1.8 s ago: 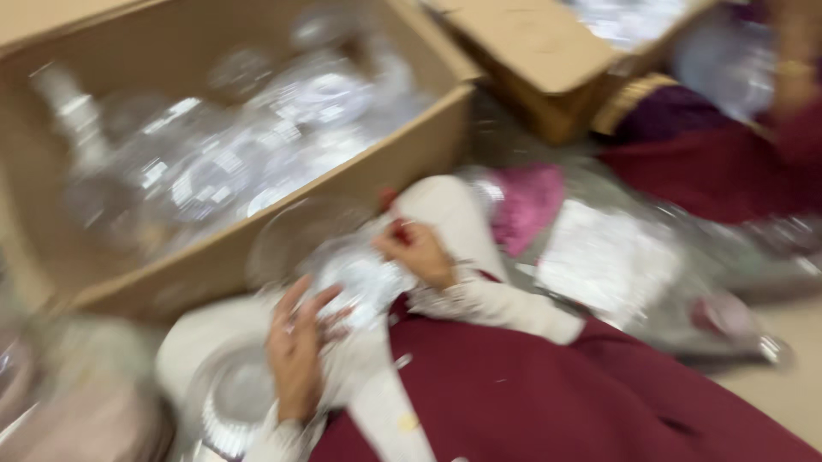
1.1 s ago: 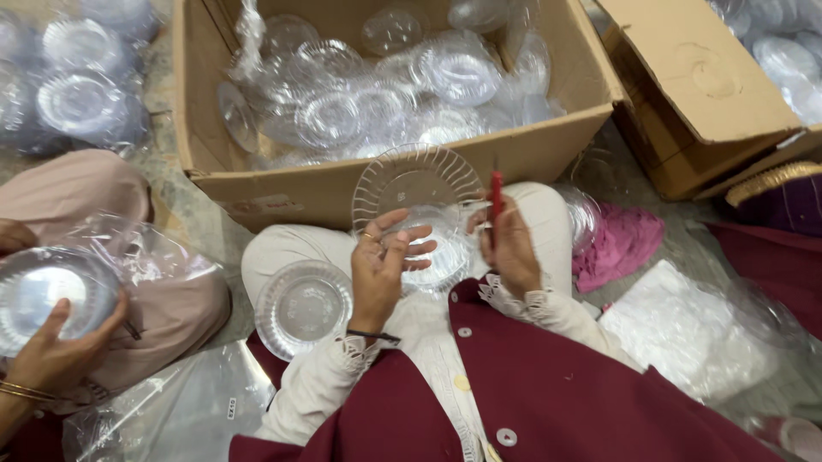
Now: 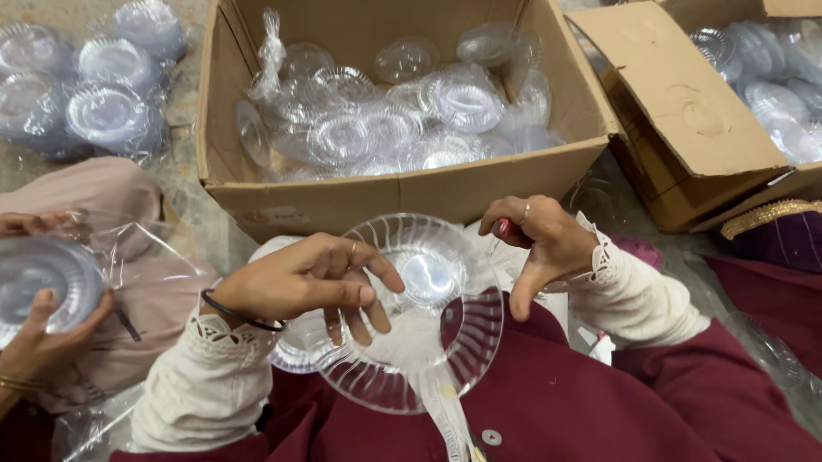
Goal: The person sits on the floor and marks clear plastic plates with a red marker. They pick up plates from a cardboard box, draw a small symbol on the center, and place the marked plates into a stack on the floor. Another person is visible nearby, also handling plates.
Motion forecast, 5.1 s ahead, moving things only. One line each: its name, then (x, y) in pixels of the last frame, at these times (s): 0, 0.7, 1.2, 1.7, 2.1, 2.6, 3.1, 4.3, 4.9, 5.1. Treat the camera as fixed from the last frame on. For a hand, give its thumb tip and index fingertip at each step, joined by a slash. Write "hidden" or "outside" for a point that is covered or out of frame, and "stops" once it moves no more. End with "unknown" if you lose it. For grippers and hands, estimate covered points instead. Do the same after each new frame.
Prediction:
red-handled cutter: (506, 230) (499, 189) (478, 205) (460, 228) (453, 224) (423, 232) (504, 214) (488, 120) (485, 161) (398, 240)
clear plastic plate: (405, 314) (360, 173) (361, 175) (357, 175) (358, 174) (346, 150) (443, 213) hidden hidden hidden
stack of clear plastic plates: (428, 269) (428, 269) (428, 269) (428, 269) (428, 269) (428, 269) (428, 269) (52, 164) (165, 208) (160, 209)
left hand: (372, 293)/(394, 289) (356, 225)/(370, 207) (347, 228)/(342, 202) (353, 230)/(343, 210) (360, 219)/(348, 201) (361, 200)/(348, 185) (353, 196)/(355, 195) (41, 158)/outside (211, 209)/(177, 215) (247, 280)/(232, 274)
right hand: (523, 314)/(489, 222) (505, 183)/(489, 163) (440, 284)/(468, 191) (428, 284)/(455, 229) (414, 266)/(445, 230) (395, 245)/(422, 230) (475, 223)/(487, 212) (457, 120)/(467, 109) (456, 171)/(461, 159) (383, 257)/(389, 243)

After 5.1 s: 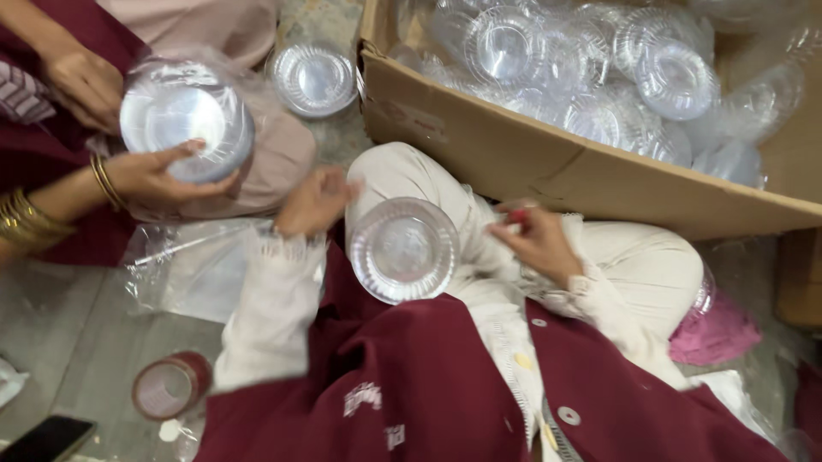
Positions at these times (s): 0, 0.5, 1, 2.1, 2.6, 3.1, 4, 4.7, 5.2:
red-handled cutter: (518, 219) (531, 226) (646, 230) (686, 266) (685, 275) (605, 247) (592, 250) (670, 256) (618, 235)
stack of clear plastic plates: (403, 250) (464, 240) (445, 256) (432, 255) (431, 242) (480, 280) (482, 279) (450, 216) (511, 225)
clear plastic plate: hidden hidden (586, 172) (537, 230) (537, 230) hidden hidden hidden hidden
clear plastic plate: hidden hidden hidden (600, 212) (607, 212) (526, 220) hidden hidden hidden
clear plastic plate: hidden hidden hidden hidden hidden hidden (527, 233) (613, 215) (548, 261)
left hand: (361, 185)/(344, 168) (427, 214)/(427, 173) (421, 217)/(422, 187) (414, 210)/(414, 180) (403, 178)/(403, 163) (470, 223)/(473, 202) (474, 223)/(473, 199) (417, 168)/(415, 157) (478, 171)/(467, 155)
right hand: (495, 229)/(505, 216) (504, 223)/(509, 216) (633, 203)/(629, 198) (675, 236)/(668, 242) (678, 242)/(672, 250) (586, 230)/(582, 235) (570, 238)/(570, 241) (655, 232)/(656, 242) (580, 230)/(593, 223)

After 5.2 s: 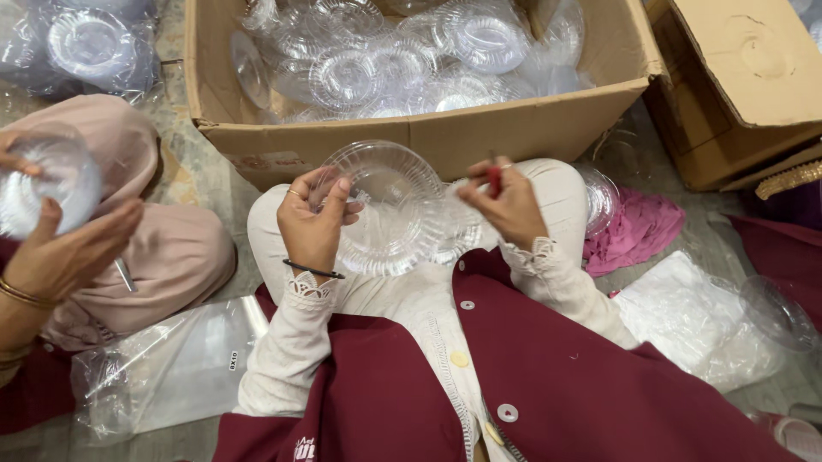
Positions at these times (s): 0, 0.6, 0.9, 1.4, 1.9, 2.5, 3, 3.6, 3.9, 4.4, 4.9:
red-handled cutter: (493, 180) (554, 181) (554, 189) (486, 181) (523, 187) (449, 201) (476, 195) (461, 199) (457, 203) stops
stack of clear plastic plates: (379, 209) (341, 220) (313, 210) (367, 211) (341, 233) hidden hidden hidden hidden hidden hidden
clear plastic plate: hidden (466, 156) (468, 159) (416, 183) (424, 234) stops
clear plastic plate: hidden hidden hidden hidden (437, 165) (357, 185) (378, 203) (372, 187) (371, 182) (377, 166) (379, 157)
left hand: (342, 181)/(333, 172) (297, 202)/(299, 196) (273, 200)/(266, 193) (322, 192)/(329, 190) (306, 222)/(313, 203) (351, 214)/(349, 194) (346, 223)/(360, 210) (340, 209)/(353, 195) (344, 204)/(354, 190) (356, 195)/(363, 180) (364, 192)/(366, 173)
right hand: (461, 190)/(472, 180) (529, 165)/(533, 169) (525, 171)/(532, 175) (463, 178)/(465, 181) (498, 176)/(501, 182) (455, 183)/(445, 191) (457, 260)/(475, 195) (445, 250)/(465, 204) (434, 249)/(458, 204) (430, 238)/(456, 203) (420, 238)/(449, 200)

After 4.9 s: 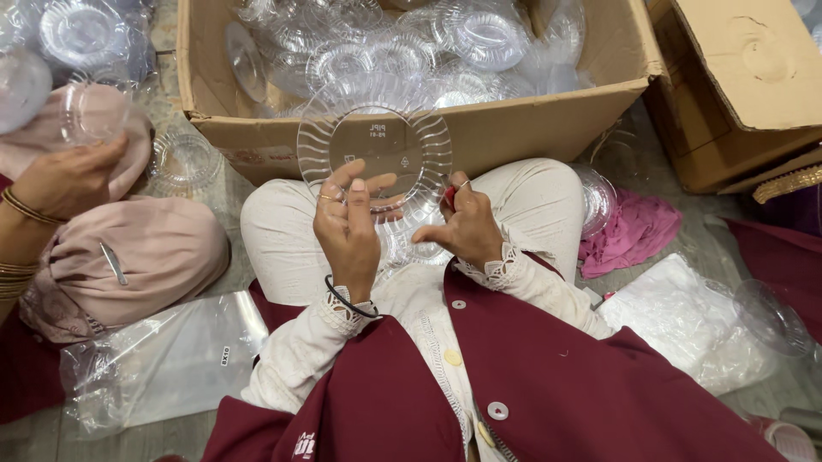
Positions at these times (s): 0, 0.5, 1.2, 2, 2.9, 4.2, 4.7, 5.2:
red-handled cutter: (450, 196) (444, 194) (437, 196) (493, 157) (461, 201) (464, 205) (456, 189) (454, 191)
clear plastic plate: (374, 149) (372, 140) (368, 136) (384, 143) (384, 153) (406, 145) (397, 137) (410, 127)
left hand: (358, 184)/(360, 165) (364, 179)/(364, 158) (373, 180)/(369, 159) (351, 166)/(367, 156) (357, 178)/(372, 169) (384, 170)/(398, 158) (384, 168)/(393, 151) (395, 158)/(404, 144)
right hand: (414, 233)/(444, 195) (410, 217)/(442, 189) (405, 215)/(437, 191) (472, 157)/(475, 154) (432, 227)/(458, 193) (434, 216)/(462, 203) (421, 203)/(459, 189) (424, 191)/(453, 184)

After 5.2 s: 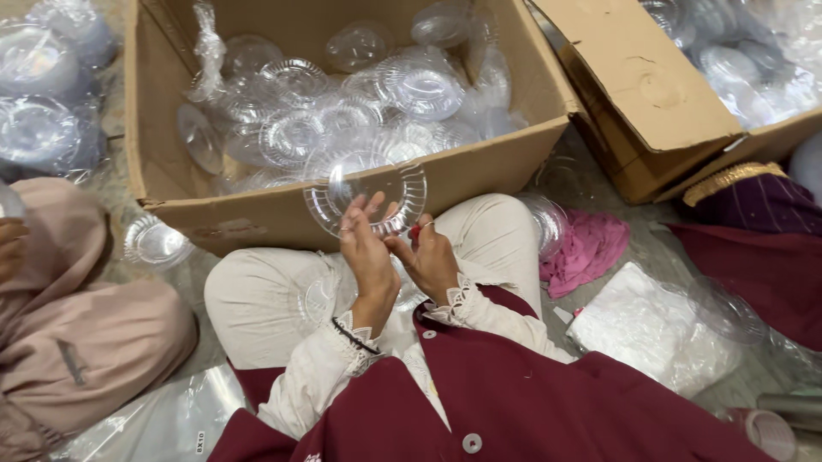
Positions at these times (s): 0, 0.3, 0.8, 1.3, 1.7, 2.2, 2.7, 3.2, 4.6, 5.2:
red-handled cutter: (415, 234) (403, 236) (459, 206) (444, 201) (442, 205) (438, 220) (496, 217) (436, 237) (476, 203) (438, 228)
clear plastic plate: (365, 180) (361, 180) (390, 184) (361, 180) (363, 175) (378, 170) (438, 204) (393, 253) (385, 278) (385, 278)
clear plastic plate: (334, 295) (334, 295) (334, 295) (334, 295) (334, 295) (334, 295) (334, 295) (280, 262) (392, 208) (362, 209)
left hand: (354, 210)/(362, 196) (349, 211)/(354, 192) (364, 205)/(375, 188) (333, 187)/(349, 184) (342, 193)/(356, 185) (363, 197)/(372, 181) (339, 239)/(321, 225) (308, 255)/(300, 252) (353, 203)/(364, 185) (330, 217)/(339, 198)
right hand: (386, 238)/(413, 227) (385, 234)/(399, 218) (435, 205)/(438, 211) (411, 245)/(439, 199) (421, 232)/(436, 197) (414, 228)/(429, 219) (477, 213)/(479, 215) (426, 241)/(438, 233) (452, 257)/(470, 195) (414, 262)/(434, 223)

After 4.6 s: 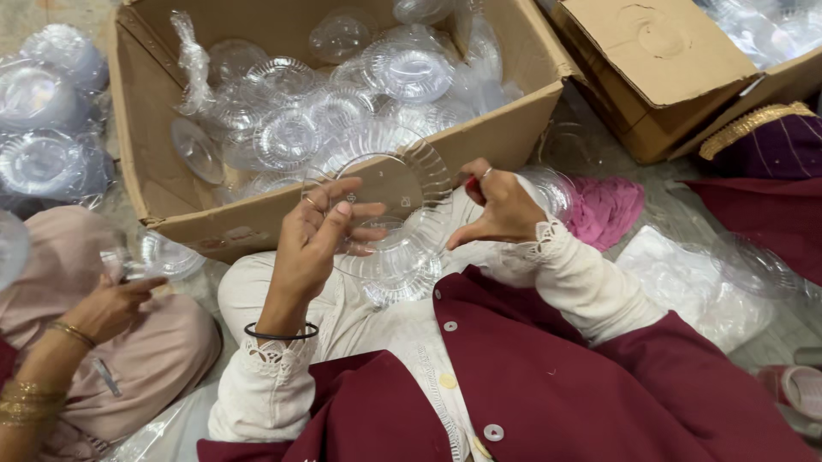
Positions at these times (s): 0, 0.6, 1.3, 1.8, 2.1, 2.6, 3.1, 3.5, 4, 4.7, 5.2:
red-handled cutter: (471, 187) (436, 217) (406, 242) (403, 250) (408, 248) (401, 259) (393, 271) (414, 239) (417, 250) (419, 236) (418, 243)
clear plastic plate: (378, 205) (346, 211) (313, 246) (313, 243) (315, 241) (314, 240) (310, 239) (334, 240) (354, 279) (338, 272) (319, 257)
left hand: (343, 203)/(355, 183) (324, 219)/(331, 198) (304, 254)/(304, 232) (305, 258)/(304, 239) (308, 260)/(307, 242) (312, 263)/(309, 245) (315, 264)/(314, 248) (340, 265)/(338, 249) (322, 267)/(331, 254) (311, 265)/(326, 254) (289, 257)/(302, 244)
right hand: (453, 245)/(465, 179) (415, 254)/(433, 211) (384, 274)/(405, 242) (383, 272)/(405, 251) (386, 273)/(410, 253) (378, 279)/(404, 257) (375, 281)/(397, 271) (397, 241)/(399, 246) (403, 264)/(408, 265) (400, 269)/(409, 243) (396, 280)/(413, 246)

